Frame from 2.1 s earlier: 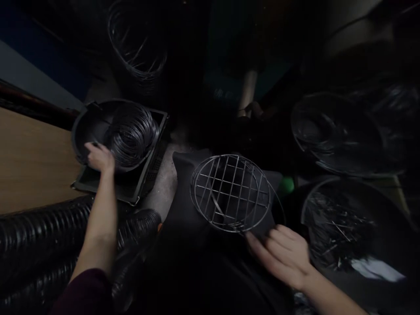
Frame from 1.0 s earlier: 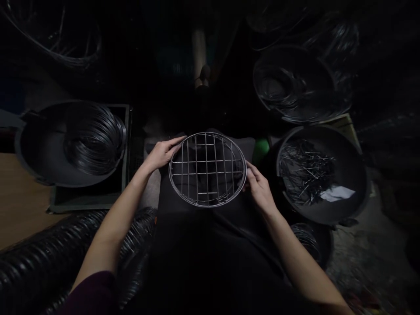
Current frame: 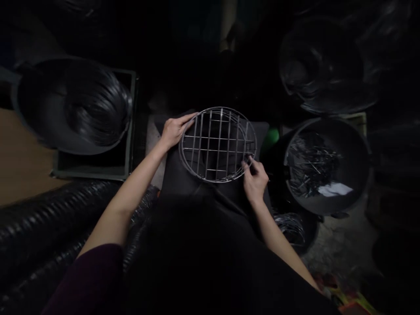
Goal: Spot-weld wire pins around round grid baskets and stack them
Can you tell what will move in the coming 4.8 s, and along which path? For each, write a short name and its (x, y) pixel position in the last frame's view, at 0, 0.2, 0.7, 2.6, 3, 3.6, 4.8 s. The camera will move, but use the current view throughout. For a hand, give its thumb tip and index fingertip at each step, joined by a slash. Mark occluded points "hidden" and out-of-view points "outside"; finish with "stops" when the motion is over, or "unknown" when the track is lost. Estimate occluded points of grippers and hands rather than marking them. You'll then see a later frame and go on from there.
round wire grid basket: (217, 145) (221, 143) (218, 147) hidden (239, 119) (232, 116) (239, 61)
left hand: (195, 119)/(198, 112) (194, 120)/(198, 113) (187, 108)/(192, 105) unknown
right hand: (245, 161)/(247, 153) (229, 179)/(239, 164) (243, 172)/(246, 160) (301, 157)/(302, 157) (316, 151)/(310, 154) (230, 135)/(229, 122) (241, 82)/(230, 70)

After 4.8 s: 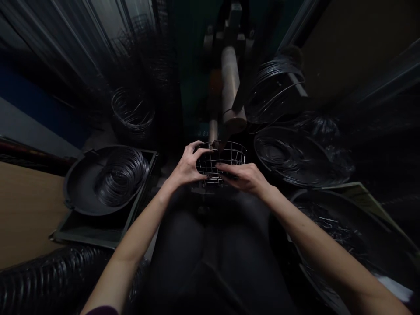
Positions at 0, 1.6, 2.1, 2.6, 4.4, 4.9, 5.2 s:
round wire grid basket: (220, 163) (212, 157) (212, 166) (220, 180) (213, 160) (212, 154) (212, 154)
left hand: (208, 176)/(212, 153) (198, 169)/(182, 143) (198, 177)/(180, 147) (211, 193)/(214, 171) (213, 154)/(210, 133) (197, 174)/(184, 143) (195, 170)/(181, 144)
right hand: (222, 175)/(215, 167) (303, 260)/(312, 264) (321, 232)/(311, 222) (223, 191)/(221, 186) (228, 150)/(229, 149) (312, 266)/(321, 270) unknown

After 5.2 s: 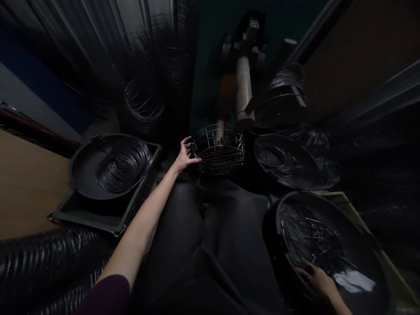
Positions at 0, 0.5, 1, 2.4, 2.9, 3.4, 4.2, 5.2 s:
round wire grid basket: (218, 149) (218, 170) (223, 164) (221, 150) (221, 155) (211, 156) (226, 165) (220, 156)
left hand: (201, 161)/(190, 138) (209, 181)/(212, 159) (214, 175)/(217, 155) (215, 151)/(213, 127) (206, 169)/(192, 138) (199, 166)/(186, 135) (213, 179)/(219, 155) (211, 162)/(216, 141)

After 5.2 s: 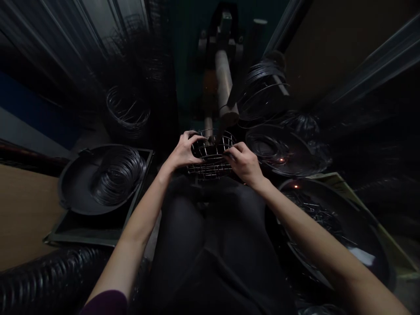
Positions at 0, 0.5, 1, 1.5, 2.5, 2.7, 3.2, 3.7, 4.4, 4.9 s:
round wire grid basket: (211, 155) (208, 153) (209, 149) (200, 162) (215, 159) (212, 161) (210, 155) (211, 150) (205, 154) (209, 167)
left hand: (203, 162)/(205, 141) (204, 151)/(204, 131) (191, 165)/(180, 140) (188, 174)/(176, 146) (208, 168)/(210, 148) (209, 167)/(209, 147) (208, 155)/(206, 136) (198, 147)/(191, 119) (193, 163)/(180, 137) (199, 177)/(194, 152)
right hand: (226, 156)/(224, 155) (219, 141)/(220, 142) unknown

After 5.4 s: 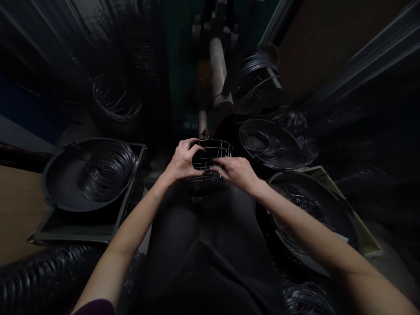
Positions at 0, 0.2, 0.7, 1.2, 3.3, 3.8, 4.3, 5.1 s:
round wire grid basket: (211, 159) (211, 157) (209, 152) (206, 149) (70, 304) (99, 310) hidden hidden
left hand: (203, 171)/(204, 152) (203, 168)/(203, 149) (202, 161)/(202, 141) (202, 152)/(199, 133) (49, 314)/(52, 312) (123, 313)/(119, 308) (155, 199)/(157, 191) (184, 178)/(186, 165)
right hand: (211, 166)/(211, 161) (212, 168)/(206, 157) (213, 159)/(207, 151) (216, 148)/(215, 146) unknown

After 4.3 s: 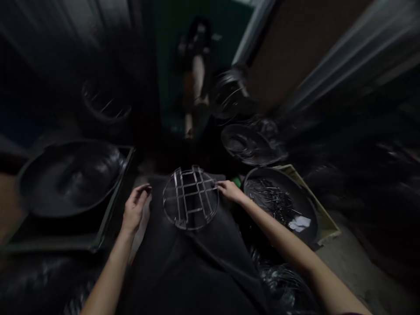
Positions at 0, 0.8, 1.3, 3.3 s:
round wire grid basket: (191, 199) (193, 196) (196, 195) (211, 199)
thin wire ring: hidden (239, 137) (196, 193) (210, 198)
left hand: (147, 191)/(149, 185) (175, 165)/(176, 156) (170, 189)/(167, 178) (107, 178)/(101, 178)
right hand: (211, 186)/(212, 183) (249, 111)/(238, 113) (186, 163)/(180, 161) unknown

